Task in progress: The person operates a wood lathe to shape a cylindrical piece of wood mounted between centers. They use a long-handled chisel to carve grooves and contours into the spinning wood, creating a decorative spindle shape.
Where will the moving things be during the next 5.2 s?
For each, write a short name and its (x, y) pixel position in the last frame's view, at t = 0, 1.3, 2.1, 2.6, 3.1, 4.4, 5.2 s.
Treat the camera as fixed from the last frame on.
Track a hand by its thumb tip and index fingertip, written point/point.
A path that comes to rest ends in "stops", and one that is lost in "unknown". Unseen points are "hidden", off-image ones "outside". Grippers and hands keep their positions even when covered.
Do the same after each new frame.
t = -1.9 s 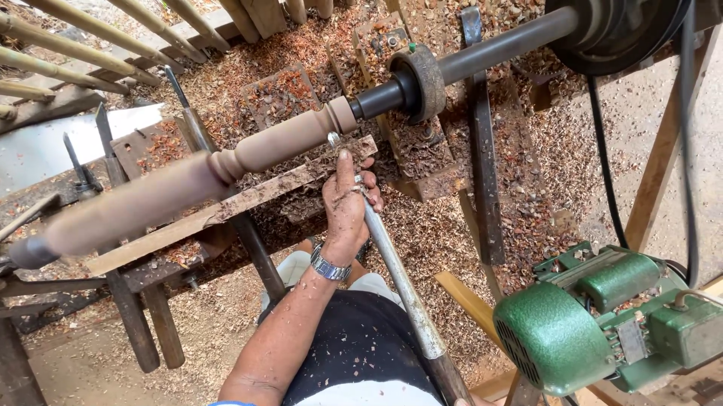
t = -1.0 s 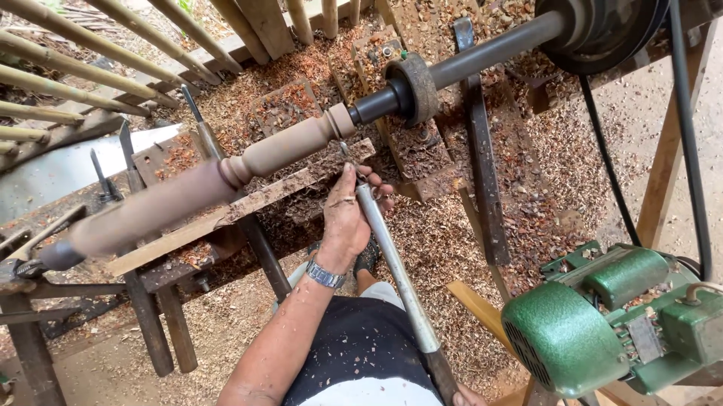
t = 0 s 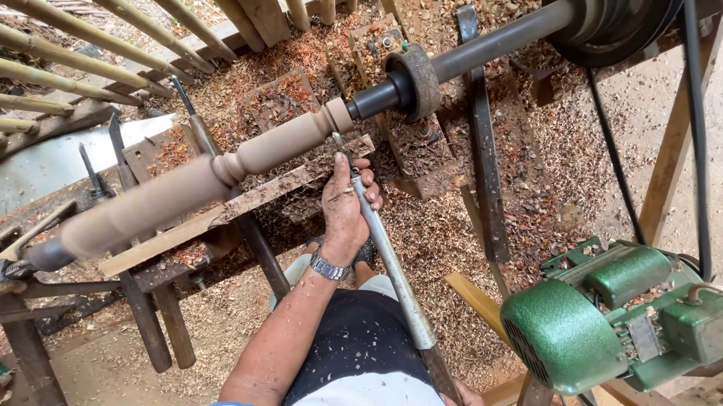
turning chisel with silver metal shaft and wooden grip: (396, 273) (402, 277) (371, 304) (296, 231) (273, 199) stops
wide gouge with long dark wooden handle: (128, 280) (128, 280) (128, 280) (128, 280) (128, 280) (310, 334) (414, 269)
left hand: (336, 159)/(364, 165) (343, 153)/(365, 167) (299, 237)/(315, 245) (240, 268)/(231, 251) (174, 291)/(180, 285) (178, 307)/(206, 300) (375, 163)/(387, 161)

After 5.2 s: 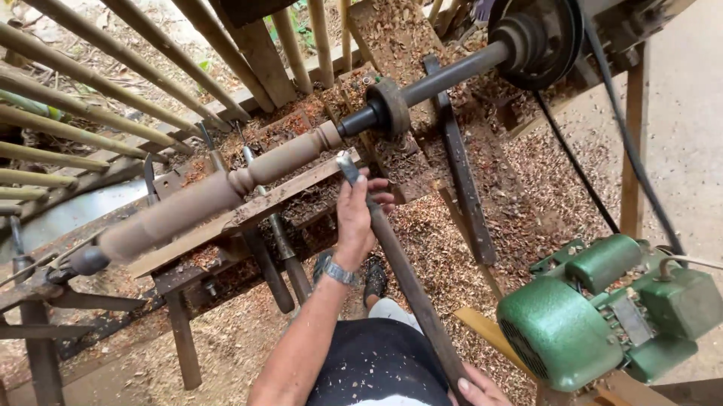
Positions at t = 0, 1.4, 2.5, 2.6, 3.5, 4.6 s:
wide gouge with long dark wooden handle: (409, 288) (395, 292) stops
left hand: (359, 175)/(370, 175) (354, 159)/(372, 162) stops
right hand: (460, 384)/(448, 364) (434, 395)/(427, 389) (434, 398)/(429, 384) (433, 398)/(427, 384) (438, 394)/(433, 383) (429, 397)/(423, 385)

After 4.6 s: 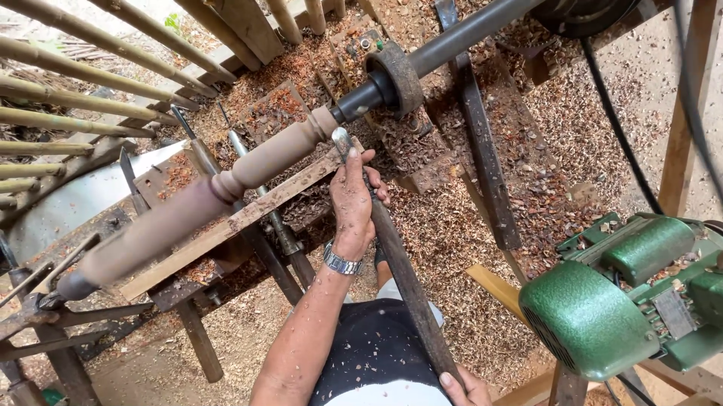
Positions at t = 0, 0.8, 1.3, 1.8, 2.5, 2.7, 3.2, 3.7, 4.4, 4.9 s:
left hand: (352, 154)/(374, 155) (342, 164)/(370, 157) (334, 162)/(363, 162) (332, 160)/(362, 162) (329, 157)/(362, 159) (328, 157)/(362, 158) (326, 155)/(362, 158) (327, 153)/(362, 158) (332, 150)/(363, 156) (317, 160)/(350, 163)
right hand: (446, 376)/(439, 362) (465, 377)/(452, 363) (471, 385)/(461, 391) (471, 391)/(462, 397) (456, 397)/(452, 388) (450, 400)/(449, 384) (437, 403)/(440, 388) (433, 404)/(437, 388) (433, 391)/(433, 372) (447, 353)/(443, 342)

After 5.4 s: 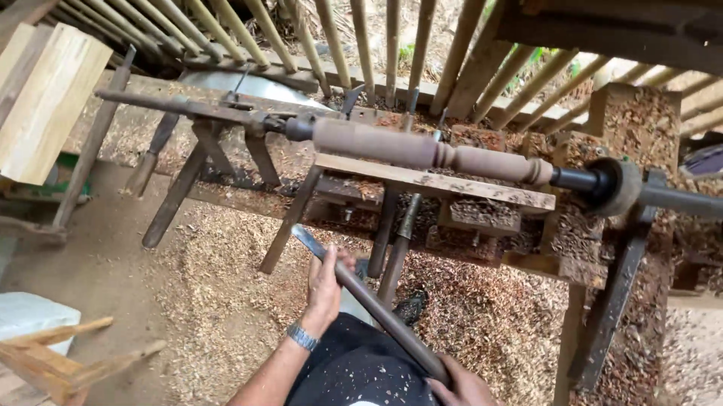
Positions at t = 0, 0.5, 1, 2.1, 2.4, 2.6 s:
turning chisel with silver metal shaft and wooden grip: (408, 226) (408, 226) (428, 221) (524, 342) (519, 346) (514, 345)
wide gouge with long dark wooden handle: (376, 308) (289, 238) (308, 174) (357, 195) stops
left hand: (330, 247)/(336, 249) (310, 197)/(302, 187) (313, 180)/(312, 152) (577, 233)/(586, 246) (573, 224)/(583, 244) (573, 221)/(582, 244)
right hand: (429, 382)/(435, 353) (331, 296)/(339, 278) (399, 266)/(415, 267) outside outside outside

